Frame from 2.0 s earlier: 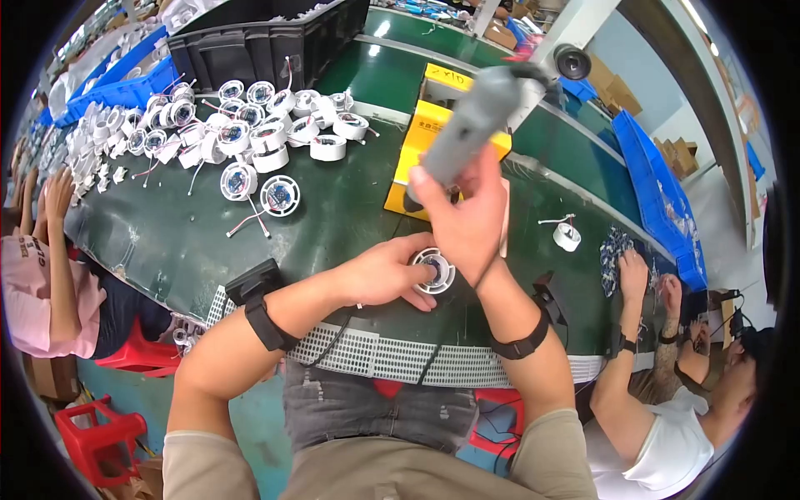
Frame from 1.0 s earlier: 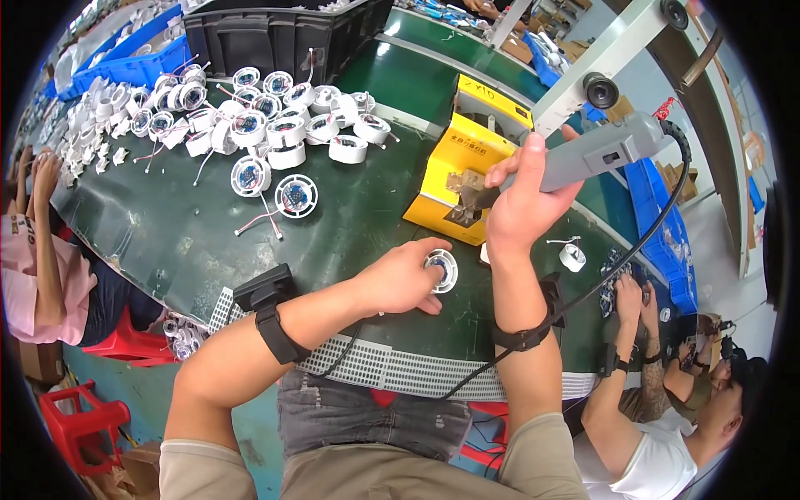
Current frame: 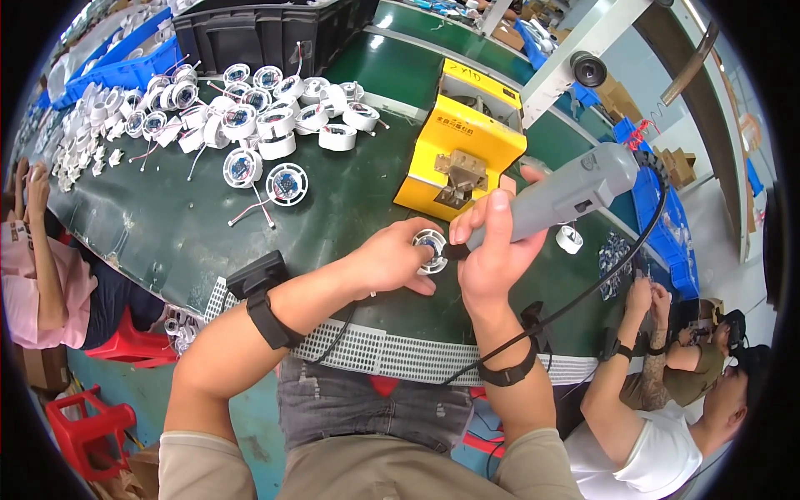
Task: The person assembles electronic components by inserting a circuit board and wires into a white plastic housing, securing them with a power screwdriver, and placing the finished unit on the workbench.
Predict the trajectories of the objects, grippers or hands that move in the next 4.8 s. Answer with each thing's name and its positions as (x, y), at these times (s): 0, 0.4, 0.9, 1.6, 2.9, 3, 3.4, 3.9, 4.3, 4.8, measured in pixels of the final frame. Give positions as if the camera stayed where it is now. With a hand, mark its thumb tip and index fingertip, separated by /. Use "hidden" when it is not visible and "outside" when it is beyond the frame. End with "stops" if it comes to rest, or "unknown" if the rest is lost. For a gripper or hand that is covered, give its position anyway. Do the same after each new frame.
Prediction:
gray power screwdriver: (550, 200) (548, 196) (483, 138) stops
white round plastic housing: (429, 251) (429, 248) (306, 135) stops
white round plastic housing: (569, 239) (569, 239) (569, 239) (462, 262) (447, 264) (447, 267) (447, 255) (462, 248) (463, 248) (462, 268)
small circuit board with wires: hidden hidden hidden (448, 228) (454, 282) (455, 283) (467, 266) (468, 258) (464, 259) (454, 265)
left hand: (432, 248)/(439, 237) (435, 247)/(442, 238) (324, 136)/(296, 91) (450, 267)/(467, 234) (445, 265)/(453, 241) (446, 268)/(453, 243) (431, 224)/(446, 226) (439, 244)/(457, 218) (448, 250)/(467, 201) (455, 261)/(480, 228)
right hand: (499, 193)/(522, 167) (481, 199)/(504, 173) (544, 218)/(567, 210) (454, 282)/(483, 251) (449, 282)/(459, 280) (449, 282)/(459, 279) (466, 269)/(475, 259) (471, 267)/(471, 256) (470, 268)/(477, 250) (458, 274)/(466, 264)

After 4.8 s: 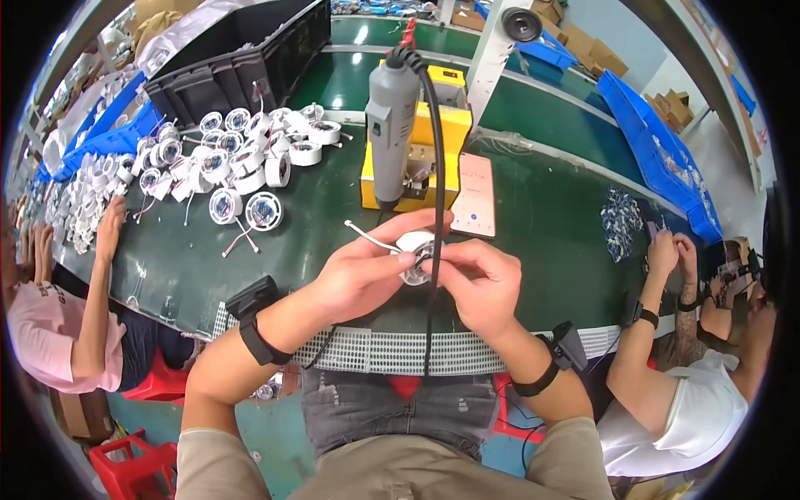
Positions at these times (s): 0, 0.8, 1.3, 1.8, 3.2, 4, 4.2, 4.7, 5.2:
gray power screwdriver: (391, 131) (391, 131) (493, 104) (482, 92) (486, 166) (472, 165) (444, 172) (367, 132) (367, 132)
white round plastic housing: (418, 257) (423, 260) (413, 254) (414, 254) (405, 246) (398, 246) (344, 211) (284, 176) (275, 203)
white round plastic housing: hidden (555, 198) (555, 198) (555, 198) (555, 198) (555, 198) (555, 198) (553, 197) (420, 276)
small circuit board with wires: (424, 256) (423, 259) (410, 254) (410, 254) (402, 247) hidden hidden hidden hidden
small circuit board with wires: hidden hidden (571, 201) (571, 201) (571, 201) (571, 201) (571, 201) (564, 191) (519, 221)
left hand: (410, 251)/(441, 215) (426, 261)/(438, 231) (411, 251)/(420, 237) (410, 255)/(419, 240) (404, 242)/(411, 232) (404, 240)/(409, 231) (336, 211)/(335, 186) (304, 167)/(296, 155) (399, 247)/(405, 259)
right hand: (430, 265)/(435, 253) (435, 247)/(440, 227) (449, 116)/(478, 74) (455, 99)/(469, 72) (443, 175)/(452, 143) (419, 193)/(427, 161) (467, 202)/(457, 144) (544, 188)/(559, 188) (411, 302)/(417, 250)

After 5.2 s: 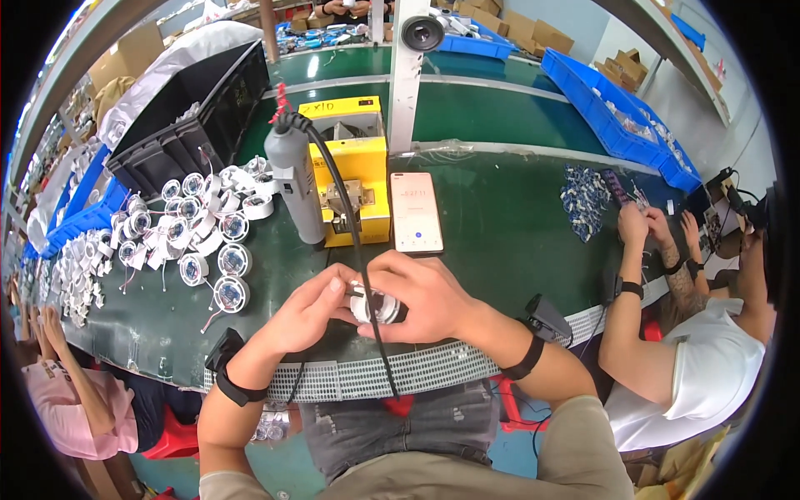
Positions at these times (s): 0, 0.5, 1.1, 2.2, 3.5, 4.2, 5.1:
gray power screwdriver: (295, 181) (295, 181) (295, 181) (295, 181) (295, 181) (417, 103) (400, 118)
white round plastic housing: (372, 304) (355, 294) (355, 294) (364, 284) (374, 286) (364, 276) (352, 269)
small circuit board with wires: (468, 227) (397, 288) (375, 294) (365, 283) (373, 287) (362, 276) (352, 269)
left hand: (343, 281)/(356, 290) (340, 265)/(366, 261) (337, 253)/(367, 270) (346, 274)/(370, 248) (375, 280)/(376, 248) (366, 271)/(372, 257) (355, 265)/(359, 252)
right hand: (366, 330)/(360, 281) (383, 278)/(380, 274) (375, 301)/(386, 299) (376, 288)/(376, 272) (376, 265)/(379, 251) (384, 115)/(398, 84) (355, 148)/(369, 116)

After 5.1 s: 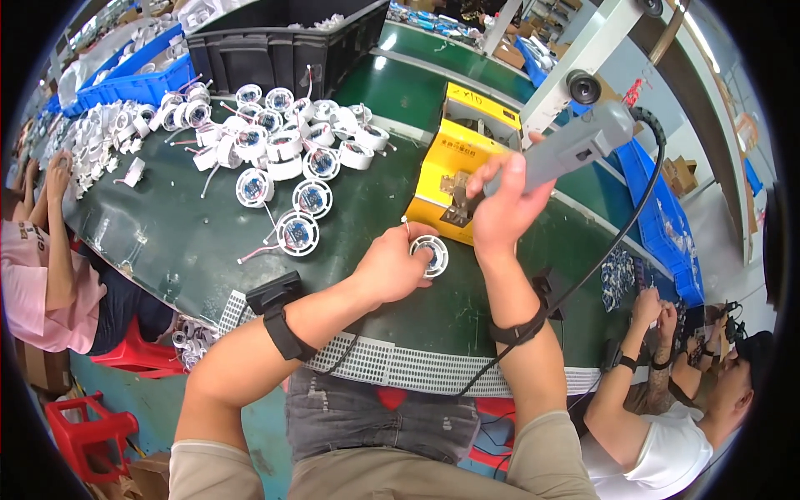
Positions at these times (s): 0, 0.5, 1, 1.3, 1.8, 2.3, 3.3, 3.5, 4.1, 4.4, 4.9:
gray power screwdriver: (559, 152) (550, 199) (527, 196) (517, 194) (500, 182) (478, 174) (494, 168) stops
white round plastic housing: (429, 256) (423, 249) (424, 251) (422, 249) (382, 227) (317, 157) (341, 180) stops
white round plastic housing: hidden hidden hidden hidden hidden (610, 254) (475, 275) (458, 271) (441, 286) (459, 287) (439, 278)
small circuit board with wires: (429, 256) (423, 249) (424, 251) hidden hidden hidden (344, 182) stops
small circuit board with wires: hidden hidden hidden hidden hidden hidden hidden (482, 303) (477, 281) (503, 298) (457, 294)
left hand: (431, 253)/(435, 242) (428, 243)/(433, 235) (428, 244)/(433, 240) (430, 241)/(434, 237) (399, 231)/(401, 214) (322, 175)/(313, 132) (449, 282)/(465, 253) (443, 274)/(449, 243) (440, 263)/(454, 268) (460, 307)/(474, 261) (441, 240)/(460, 267)
right hand: (517, 157)/(530, 134) (509, 208)/(519, 170) (487, 207)/(500, 172) (470, 211)/(481, 177) (443, 215)/(485, 177) (435, 199)/(469, 162) (448, 282)/(490, 265) (446, 301)/(500, 258) (468, 287)/(472, 275) (490, 284)/(488, 280) (461, 309)/(473, 307)

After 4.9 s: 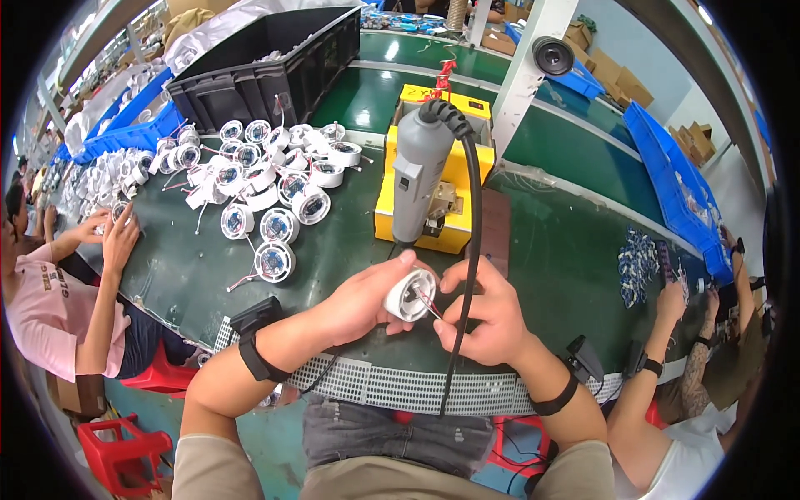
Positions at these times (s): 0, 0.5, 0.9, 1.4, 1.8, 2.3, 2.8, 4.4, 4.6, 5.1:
gray power screwdriver: (418, 172) (418, 172) (418, 172) (418, 172) (418, 172) (418, 172) (513, 136) (510, 205) (504, 204) (468, 197)
white round plastic housing: (411, 295) (414, 296) (413, 278) (421, 286) (427, 289) (433, 292) (423, 281) (418, 276) (416, 275) (386, 276)
small circuit board with wires: (434, 310) (436, 309) (449, 289) (428, 290) (433, 289) (433, 292) (421, 281) (418, 276) (416, 275) hidden
left hand: (409, 255)/(438, 281) (415, 257)/(438, 276) (394, 253)/(419, 249) (411, 269)/(442, 251) (421, 277)/(452, 251) (433, 292)/(439, 268) (422, 278)/(422, 266) (416, 269)/(427, 261) (414, 269)/(425, 261) (385, 264)/(395, 248)
right hand: (440, 326)/(452, 324) (437, 317)/(452, 316) (439, 298)/(449, 273) (440, 298)/(435, 285) (440, 293)/(452, 274) (455, 254)/(477, 219) (494, 144)/(512, 102) (465, 213)/(467, 183) (459, 215)/(462, 184) (425, 232)/(432, 196)

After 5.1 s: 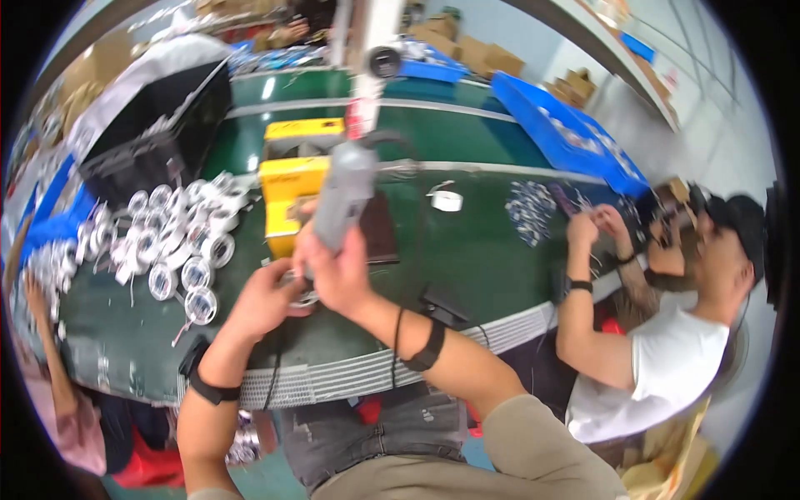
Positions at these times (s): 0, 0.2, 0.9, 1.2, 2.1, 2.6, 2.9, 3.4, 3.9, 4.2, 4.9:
gray power screwdriver: (342, 200) (262, 218) (281, 194) stops
white round plastic housing: (300, 290) (210, 225) hidden hidden (216, 200) stops
white round plastic housing: (446, 201) (446, 201) (401, 206) (317, 284) (314, 294) (326, 300) (327, 303) (330, 301) (329, 297) (328, 301) (333, 311)
small circuit board with wires: hidden hidden (405, 152) (345, 238) (344, 268) (351, 273) (352, 279) (352, 278) (349, 278) (349, 279) (355, 288)
left hand: (296, 280)/(301, 265) (211, 250)/(190, 208) (300, 291)/(300, 264) (321, 303)/(305, 245) (313, 315)/(331, 267) (331, 322)/(344, 275) (332, 324)/(346, 279) (332, 323)/(346, 278) (328, 320)/(343, 274) (329, 323)/(343, 277) (346, 335)/(355, 282)
right hand: (311, 236)/(312, 208) (310, 258)/(325, 201) (380, 220)/(410, 170) (308, 321)/(317, 235) (382, 225)/(381, 208) (392, 226)/(408, 203) (363, 235)/(405, 198) (364, 230)/(406, 200) (364, 229)/(404, 204) (390, 235)/(405, 205) (401, 234)/(404, 213)

